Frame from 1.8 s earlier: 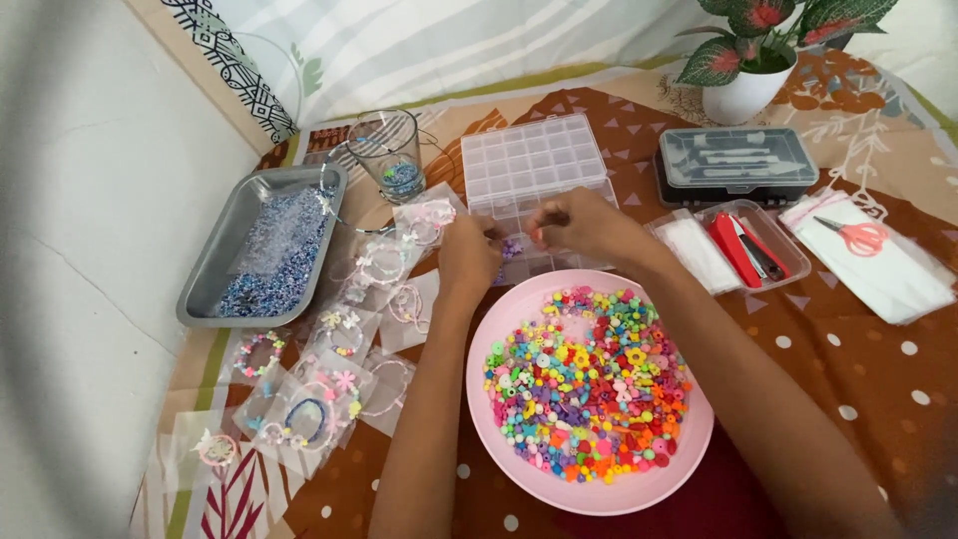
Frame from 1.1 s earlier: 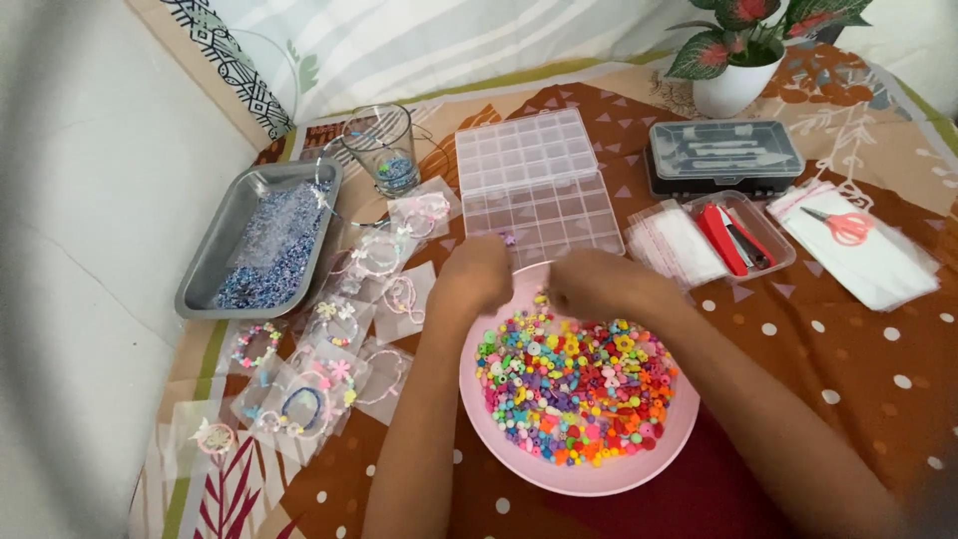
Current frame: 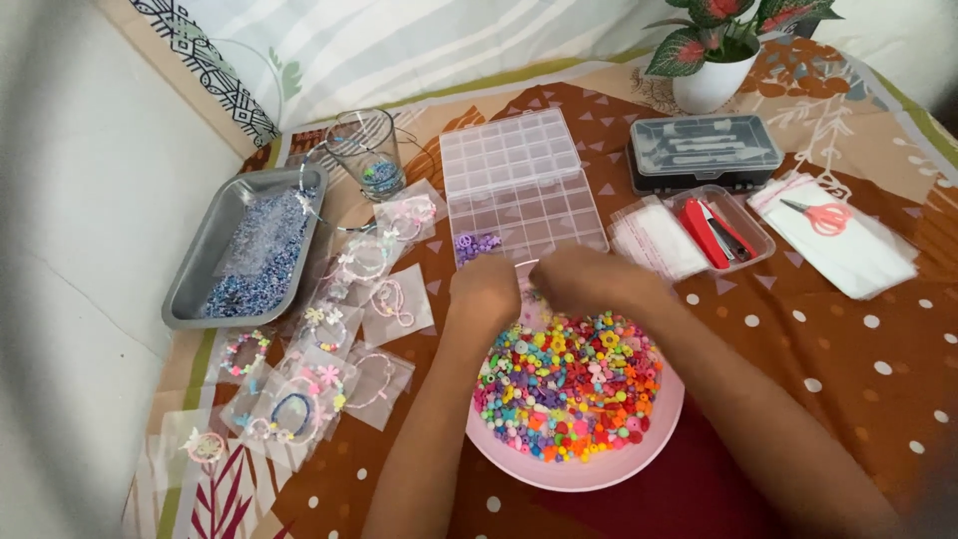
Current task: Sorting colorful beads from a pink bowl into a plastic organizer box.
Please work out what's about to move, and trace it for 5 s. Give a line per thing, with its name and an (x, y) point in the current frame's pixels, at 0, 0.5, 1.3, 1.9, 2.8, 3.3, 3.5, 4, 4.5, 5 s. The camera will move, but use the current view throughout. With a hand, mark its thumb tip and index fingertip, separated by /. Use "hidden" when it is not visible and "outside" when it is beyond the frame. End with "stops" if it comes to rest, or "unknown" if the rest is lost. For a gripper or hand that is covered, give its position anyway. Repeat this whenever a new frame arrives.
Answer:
small purple bead: hidden hidden (523, 268) (503, 223) hidden hidden hidden hidden hidden hidden
left hand: (505, 300)/(505, 295) (483, 288)/(488, 282) (478, 245)/(486, 237) (467, 235)/(477, 227) (478, 231)/(488, 227) (513, 288)/(526, 285) (525, 310)/(529, 301) (531, 334)/(519, 313) (543, 323)/(526, 307) (554, 331)/(537, 308)
right hand: (558, 310)/(561, 311) (528, 308)/(526, 306) (540, 270)/(533, 278) (507, 231)/(496, 229) (544, 248)/(532, 249) (570, 291)/(568, 305) (561, 294)/(557, 300) (555, 296)/(550, 304) (578, 318)/(556, 320) (584, 314)/(579, 313)

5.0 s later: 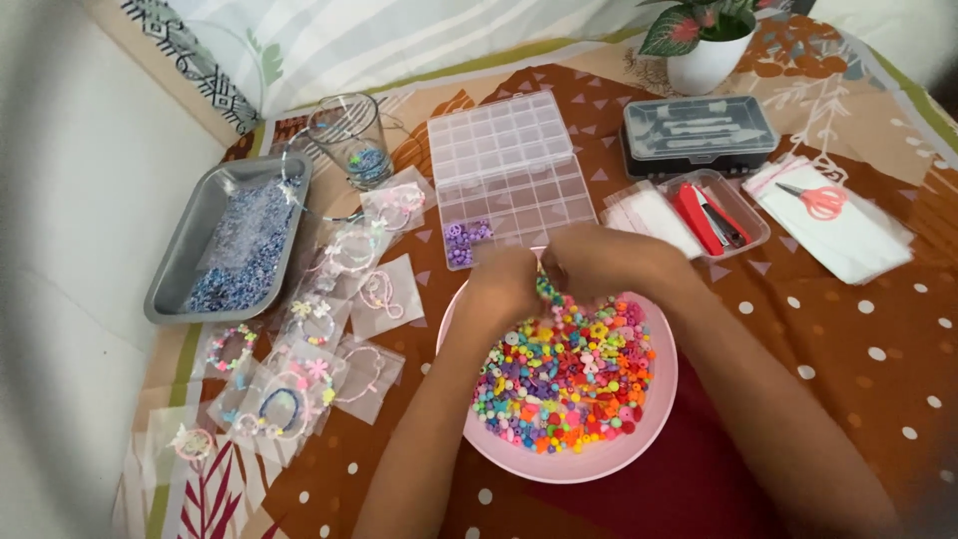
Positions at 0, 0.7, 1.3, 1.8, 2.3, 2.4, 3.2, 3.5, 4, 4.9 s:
small purple bead: hidden hidden hidden hidden hidden hidden (524, 222) (488, 215) hidden hidden
left hand: (546, 318)/(528, 295) (497, 282)/(492, 287) (502, 293)/(497, 277) (511, 314)/(501, 287) (523, 284)/(526, 272) (525, 283)/(530, 277) (464, 226)/(472, 220) (451, 228)/(459, 223) (462, 236)/(471, 234) (512, 323)/(504, 303)
right hand: (575, 300)/(570, 300) (527, 332)/(510, 340) (557, 294)/(556, 294) (546, 289)/(544, 288) (568, 281)/(572, 281) (570, 267)/(570, 270) (530, 224)/(519, 224) (491, 218)/(486, 218) (516, 244)/(514, 246) (535, 299)/(533, 285)

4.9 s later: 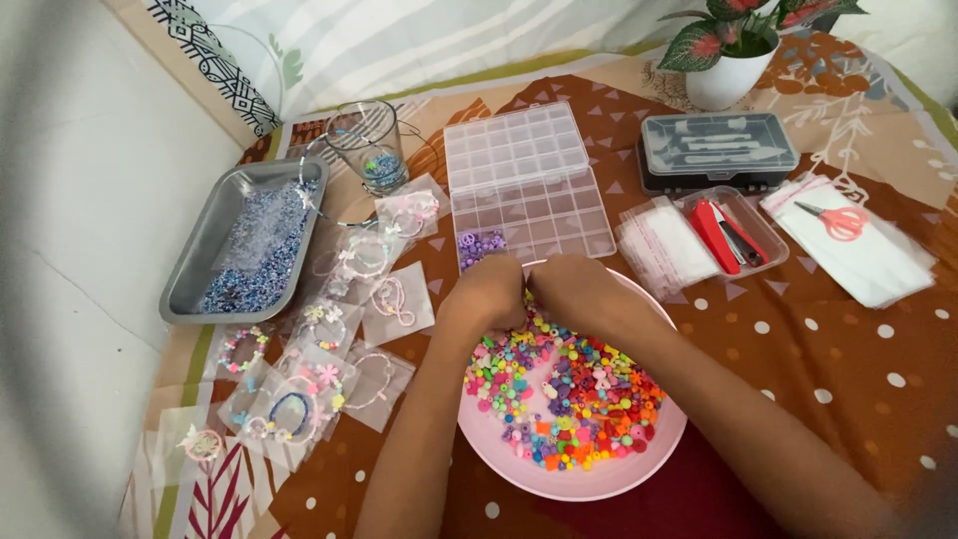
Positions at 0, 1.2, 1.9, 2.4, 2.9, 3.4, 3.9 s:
small purple bead: hidden (526, 275) (501, 249) hidden hidden hidden hidden
left hand: (522, 337)/(514, 317) (504, 274)/(508, 265) (479, 253)/(481, 246) (477, 247)/(485, 244) (477, 292)/(484, 290) (510, 314)/(506, 298) (500, 307)/(501, 299)
right hand: (545, 313)/(543, 299) (543, 282)/(525, 285) (506, 256)/(502, 253) (517, 287)/(510, 293) (525, 325)/(521, 320) (539, 327)/(538, 319) (565, 325)/(566, 322)

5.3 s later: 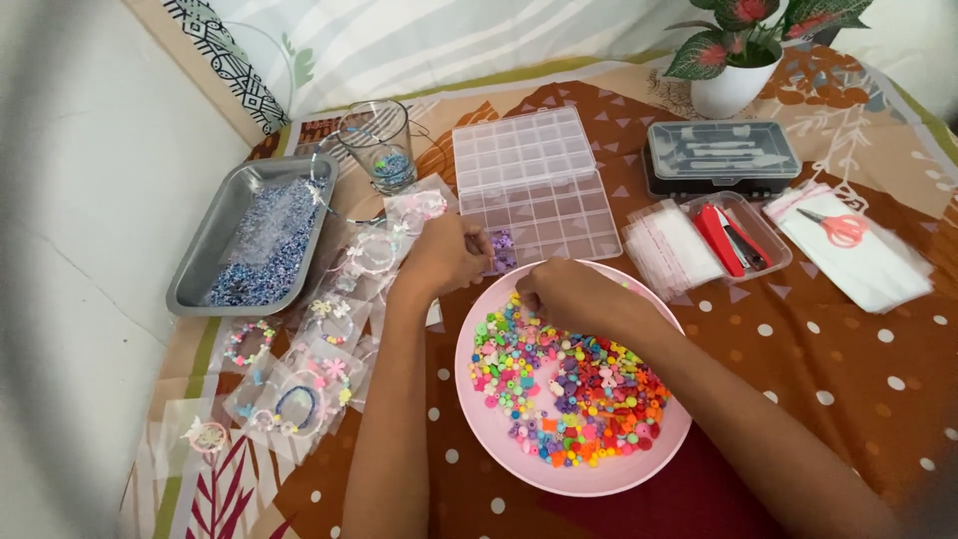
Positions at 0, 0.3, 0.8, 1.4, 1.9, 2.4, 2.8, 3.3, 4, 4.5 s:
left hand: (489, 264)/(492, 262) (489, 263)/(490, 258) (484, 253)/(489, 249) (484, 246)/(494, 244) (494, 246)/(499, 242) (509, 331)/(514, 330) (519, 357)/(517, 353) (524, 350)/(512, 334) (521, 359)/(504, 336) (521, 345)/(513, 319)
right hand: (542, 315)/(537, 316) (546, 319)/(538, 317) (519, 253)/(516, 252) (524, 242)/(506, 241) (533, 273)/(516, 278) (558, 326)/(557, 329) (562, 344)/(554, 335) (560, 345)/(553, 339) (556, 348)/(548, 334) (544, 337)/(544, 334)

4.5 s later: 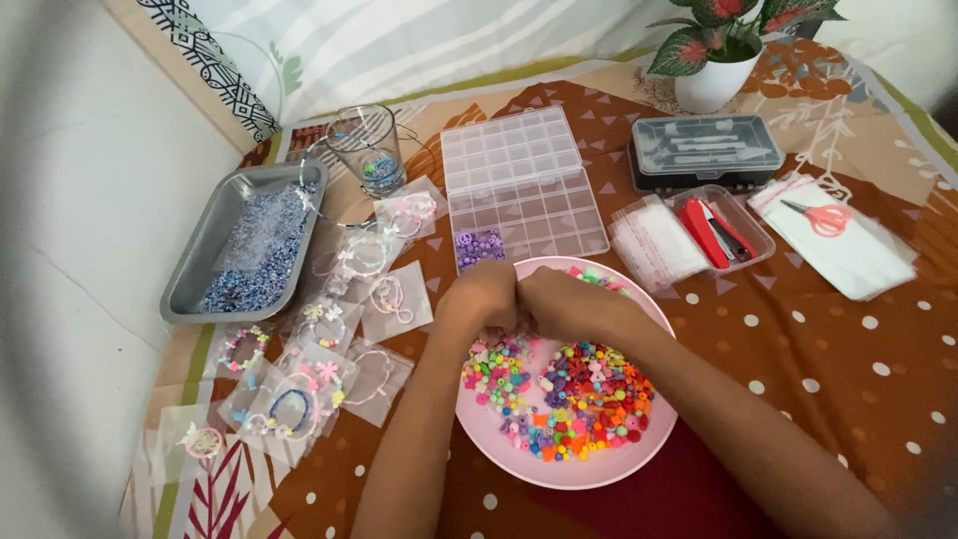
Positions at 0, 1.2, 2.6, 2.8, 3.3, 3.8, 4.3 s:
left hand: (515, 340)/(506, 315) (489, 252)/(487, 252) (476, 247)/(482, 242) (479, 247)/(486, 244) (472, 242)/(480, 240) (483, 272)/(492, 270) (521, 309)/(516, 293)
right hand: (536, 331)/(536, 327) (526, 315)/(521, 319) (505, 236)/(507, 225) (507, 224)/(505, 218) (510, 240)/(495, 245) (528, 298)/(533, 305) (541, 295)/(543, 301)

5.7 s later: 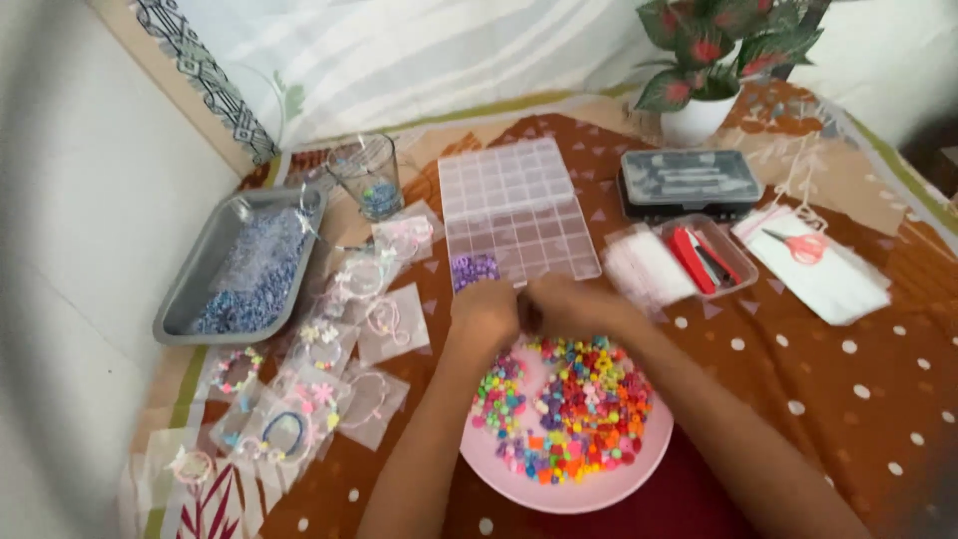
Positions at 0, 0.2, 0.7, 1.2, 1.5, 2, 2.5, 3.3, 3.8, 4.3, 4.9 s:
left hand: (503, 332)/(505, 317) (502, 335)/(498, 314) (471, 272)/(478, 278) (467, 274)/(471, 268) (466, 270)/(471, 268) (468, 255)/(475, 252) (481, 265)/(486, 265) (495, 338)/(492, 340) (502, 357)/(495, 332) (466, 335)/(464, 337) (461, 335)/(459, 312)
right hand: (531, 331)/(537, 328) (542, 320)/(529, 327) (529, 281)/(524, 281) (494, 262)/(487, 266) (505, 253)/(496, 248) (516, 257)/(508, 255) (518, 314)/(517, 317) (535, 325)/(530, 324) (524, 333)/(527, 327) (489, 259)/(490, 255) (489, 349)/(478, 360)

